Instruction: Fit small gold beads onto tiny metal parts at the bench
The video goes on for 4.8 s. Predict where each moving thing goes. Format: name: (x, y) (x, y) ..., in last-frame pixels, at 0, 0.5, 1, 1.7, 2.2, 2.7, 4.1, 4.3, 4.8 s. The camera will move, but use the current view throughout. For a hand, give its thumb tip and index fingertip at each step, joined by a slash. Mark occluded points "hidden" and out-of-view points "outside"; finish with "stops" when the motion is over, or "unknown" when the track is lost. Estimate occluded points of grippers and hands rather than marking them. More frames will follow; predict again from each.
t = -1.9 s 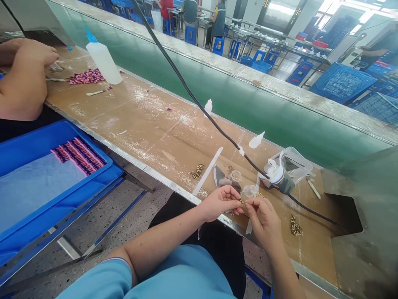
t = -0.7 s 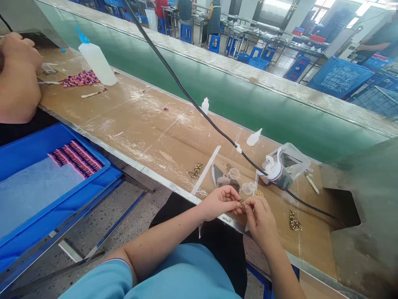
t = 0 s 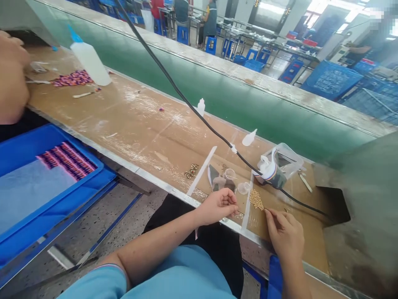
left hand: (244, 209)/(234, 203) (244, 207)/(235, 204) (245, 207)/(236, 204) (244, 205)/(240, 206) (244, 204)/(237, 207) (243, 204)/(239, 206) (244, 207)/(242, 210) stops
right hand: (267, 212)/(265, 211) (260, 210)/(259, 211) (257, 208)/(256, 210) (242, 205)/(240, 205) (264, 212)/(260, 213) (252, 210)/(251, 211) (243, 208)/(241, 210) stops

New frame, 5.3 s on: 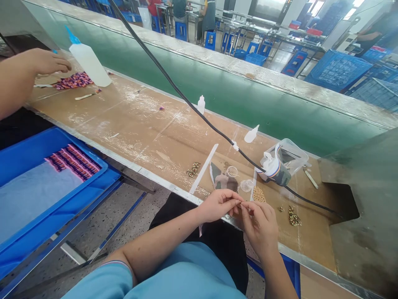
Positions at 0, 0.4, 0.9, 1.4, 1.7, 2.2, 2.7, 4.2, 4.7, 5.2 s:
left hand: (245, 202)/(244, 205) (245, 202)/(244, 204) (244, 203)/(245, 205) (237, 203)/(245, 204) (238, 202)/(244, 203) (241, 202)/(242, 204) (238, 204)/(243, 206) (184, 173)/(187, 176) unknown
right hand: (244, 207)/(242, 206) (243, 206)/(241, 204) (244, 207)/(242, 205) (243, 207)/(242, 204) (244, 205)/(241, 204) (245, 205)/(242, 205) (244, 207)/(242, 206) (252, 203)/(248, 205) (249, 205)/(250, 204) (252, 205)/(248, 205)

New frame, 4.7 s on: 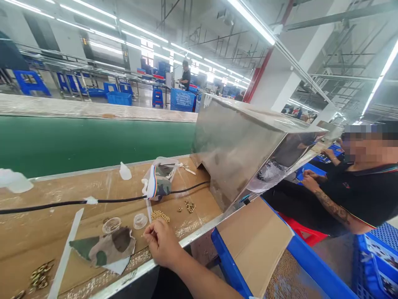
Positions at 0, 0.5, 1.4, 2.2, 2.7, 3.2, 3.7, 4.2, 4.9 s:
tiny gold metal part: hidden hidden (108, 251) (109, 252) (105, 250) (110, 252) (110, 255) (116, 255) (130, 254)
right hand: (146, 238)/(145, 238) (147, 236)/(145, 240) (133, 216)/(140, 219) (140, 214)/(140, 222) (125, 235)/(129, 238) (117, 246)/(121, 252) (115, 249)/(118, 254) (121, 253)/(125, 252) (135, 251)/(137, 252)

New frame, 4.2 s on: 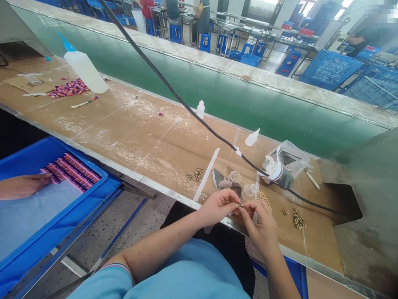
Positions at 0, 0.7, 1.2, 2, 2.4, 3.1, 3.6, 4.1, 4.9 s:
tiny gold metal part: (240, 206) (244, 212) (284, 217) hidden hidden hidden hidden hidden hidden
left hand: (244, 205)/(238, 203) (244, 214)/(243, 211) (244, 214)/(242, 212) (247, 211)/(242, 210) (247, 206)/(245, 207) (247, 205)/(241, 207) (243, 207)/(242, 209) (239, 208)/(242, 211) (240, 207)/(244, 207)
right hand: (243, 207)/(242, 208) (248, 215)/(247, 215) (285, 218)/(283, 219) (274, 213)/(271, 215) (248, 208)/(245, 210) (245, 207)/(242, 207) (244, 209)/(241, 208) (245, 209)/(242, 208) (247, 209)/(245, 209)

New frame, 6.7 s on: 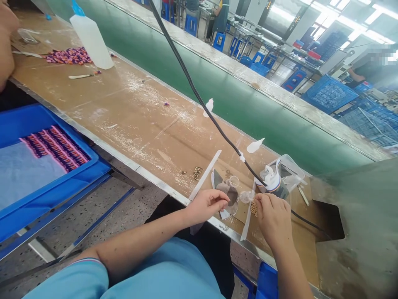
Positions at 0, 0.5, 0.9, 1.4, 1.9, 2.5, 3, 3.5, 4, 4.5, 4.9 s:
tiny gold metal part: (229, 201) (229, 200) (227, 203) (230, 203) (230, 203) (229, 206) (228, 209) (229, 210) (263, 218) hidden hidden
left hand: (228, 202)/(229, 203) (229, 204)/(228, 202) (229, 205)/(227, 203) (233, 203)/(228, 202) (233, 204)/(226, 202) (232, 206)/(226, 204) (232, 209)/(227, 207) (230, 211)/(227, 211) (230, 214)/(230, 210) (187, 174)/(190, 176) (184, 169)/(186, 172)
right hand: (257, 199)/(255, 200) (255, 199)/(252, 200) (257, 200)/(252, 200) (249, 205)/(247, 208) (234, 205)/(231, 208) (232, 207)/(230, 211) (231, 211)/(230, 211) (234, 215)/(230, 213) (259, 219)/(259, 220) unknown

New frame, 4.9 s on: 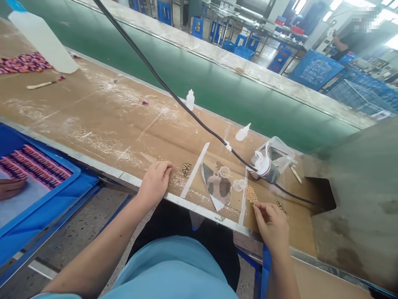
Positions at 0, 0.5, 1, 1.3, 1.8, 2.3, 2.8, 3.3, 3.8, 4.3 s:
tiny gold metal part: hidden (200, 184) (226, 199) (224, 197) (224, 201) (225, 203) (226, 202) (225, 196) (223, 195) (219, 195)
left hand: (170, 168)/(173, 171) (201, 186)/(201, 185) (228, 201)/(226, 201) (227, 198)/(225, 199) (224, 202)/(226, 203) (222, 203)/(227, 206) (223, 202)/(227, 204) (224, 199)/(225, 197) (225, 199)/(223, 197) (223, 196)/(218, 194)
right hand: (256, 206)/(255, 207) (252, 203)/(251, 203) (240, 202)/(239, 201) (227, 201)/(224, 199) (228, 204)/(225, 201) (228, 206)/(226, 204) (231, 200)/(229, 203) (247, 187)/(245, 188) stops

